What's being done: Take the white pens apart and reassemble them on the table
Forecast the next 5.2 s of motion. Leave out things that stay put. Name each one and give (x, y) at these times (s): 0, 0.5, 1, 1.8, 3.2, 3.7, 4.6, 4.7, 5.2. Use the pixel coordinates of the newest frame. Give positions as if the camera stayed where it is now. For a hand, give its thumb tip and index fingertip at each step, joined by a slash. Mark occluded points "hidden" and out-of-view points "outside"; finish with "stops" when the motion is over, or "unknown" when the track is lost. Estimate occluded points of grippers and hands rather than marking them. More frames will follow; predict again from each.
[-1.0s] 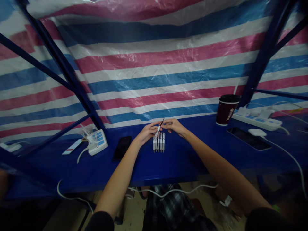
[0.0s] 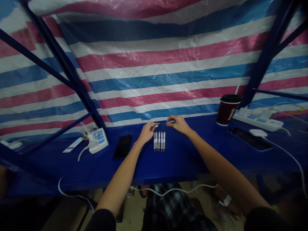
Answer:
white pen: (155, 127) (155, 127) (160, 128) (159, 127) (155, 121) (156, 121) (148, 126) (149, 136) (153, 141)
left hand: (155, 127)/(160, 124) (155, 127)/(160, 124) (160, 127)/(162, 123) (160, 128)/(162, 125) (157, 124)/(152, 111) (157, 124)/(153, 113) (149, 127)/(150, 125) (148, 137)/(152, 136) (148, 142)/(153, 137)
right hand: (167, 125)/(167, 123) (167, 126)/(167, 123) (161, 129)/(162, 127) (162, 127)/(163, 126) (159, 129)/(161, 131) (159, 127)/(161, 131) (163, 119)/(164, 125) (163, 120)/(164, 125) (163, 139)/(171, 139)

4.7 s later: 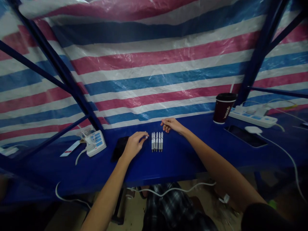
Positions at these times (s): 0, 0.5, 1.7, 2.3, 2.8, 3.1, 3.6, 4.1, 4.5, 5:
white pen: (146, 137) (150, 142) (153, 148) stops
white pen: (162, 142) (162, 142) (159, 131) (157, 131) (157, 130) (157, 131) (156, 131) (153, 131) (151, 130) (150, 130)
left hand: (146, 138)/(149, 137) (146, 143)/(151, 138) (160, 134)/(160, 123) (159, 131)/(159, 133) (158, 130)/(159, 131) (159, 131)/(159, 130) (158, 132)/(158, 130) (157, 131)/(158, 129) (154, 129)/(156, 129) (155, 128)/(156, 129)
right hand: (160, 121)/(161, 126) (161, 140)/(169, 139) (160, 133)/(160, 133) (158, 130)/(162, 134) (158, 128)/(160, 126) (158, 129)/(159, 127) (159, 130)/(159, 126) (161, 128)/(161, 123) (165, 117)/(165, 115) (160, 121)/(161, 121)

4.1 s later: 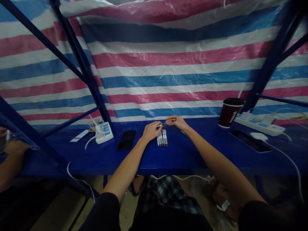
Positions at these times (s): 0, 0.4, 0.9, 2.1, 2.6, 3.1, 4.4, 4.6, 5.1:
thin pen refill with tip: (169, 121) (170, 117) (167, 118) (172, 119) (168, 124) (167, 124) (164, 119) (162, 118) (168, 117)
left hand: (162, 126)/(163, 125) (160, 125)/(161, 125) (161, 123)/(162, 125) (157, 121)/(158, 118) (161, 124)/(163, 120) (163, 126)/(164, 120) (161, 125)/(163, 119) (161, 124)/(162, 119) (162, 125)/(161, 121)
right hand: (166, 124)/(167, 120) (172, 114)/(172, 112) (168, 116)/(168, 117) (173, 112)/(172, 116) (167, 118)/(168, 122) (167, 118)/(166, 122) (163, 122)/(162, 123) (168, 116)/(166, 117) (174, 111)/(172, 111)

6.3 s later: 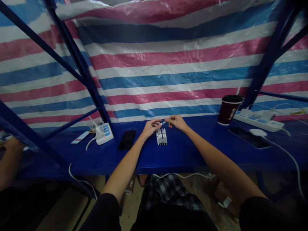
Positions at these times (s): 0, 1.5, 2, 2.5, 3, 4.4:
white pen: (158, 124) (162, 125) (162, 124) (159, 121) (158, 119) (156, 137)
left hand: (162, 126)/(162, 121) (163, 127)/(164, 124) (162, 124)/(163, 122) (160, 122)/(157, 113) (157, 118)/(154, 110) (156, 130)/(155, 125)
right hand: (164, 120)/(167, 122) (164, 126)/(164, 126) (163, 124)/(165, 126) (161, 127)/(162, 130) (160, 125)/(161, 128) (166, 133)/(172, 135)

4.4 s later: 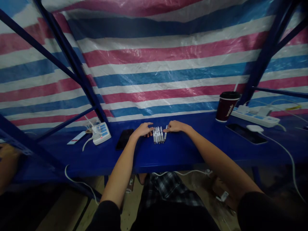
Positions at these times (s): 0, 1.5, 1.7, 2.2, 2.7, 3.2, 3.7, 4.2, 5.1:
white pen: (166, 133) (159, 122) (159, 122) (158, 122) (157, 122) (158, 122) (157, 125) (152, 130) (154, 128)
left hand: (154, 129)/(154, 123) (160, 123)/(161, 121) (159, 123)/(160, 123) (158, 123)/(159, 122) (158, 123)/(160, 122) (159, 123)/(161, 122) (159, 122)/(162, 127) (159, 124)/(162, 124) (159, 123)/(160, 120)
right hand: (164, 131)/(171, 133) (161, 122)/(164, 126) (162, 122)/(163, 125) (160, 121)/(162, 119) (161, 121)/(162, 119) (162, 120)/(162, 119) (163, 122)/(163, 119) (166, 119)/(165, 116) (159, 120)/(158, 118)

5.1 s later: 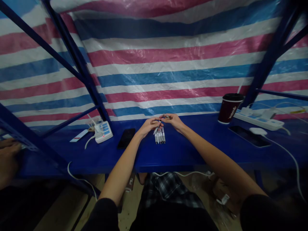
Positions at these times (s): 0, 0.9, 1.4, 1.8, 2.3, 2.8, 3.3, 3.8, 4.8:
white pen: (156, 128) (158, 126) (157, 127) (158, 126) (155, 123) (154, 123) (153, 124) (158, 127) (154, 122)
thin pen refill with tip: (165, 117) (165, 122) (165, 125) (165, 125) (164, 123) (164, 123) (164, 123) (166, 118) (169, 115)
left hand: (161, 123)/(162, 121) (159, 121)/(161, 117) (159, 122)/(161, 117) (159, 123)/(160, 116) (157, 120)/(156, 116) (157, 119)/(156, 116) (157, 119)/(155, 116) (161, 122)/(163, 120) (157, 123)/(158, 120)
right hand: (161, 120)/(160, 118) (163, 119)/(164, 120) (162, 121)/(164, 122) (162, 121)/(165, 122) (162, 121)/(163, 122) (162, 121)/(163, 122) (162, 121)/(163, 122) (168, 113)/(166, 114) (168, 117)/(166, 115)

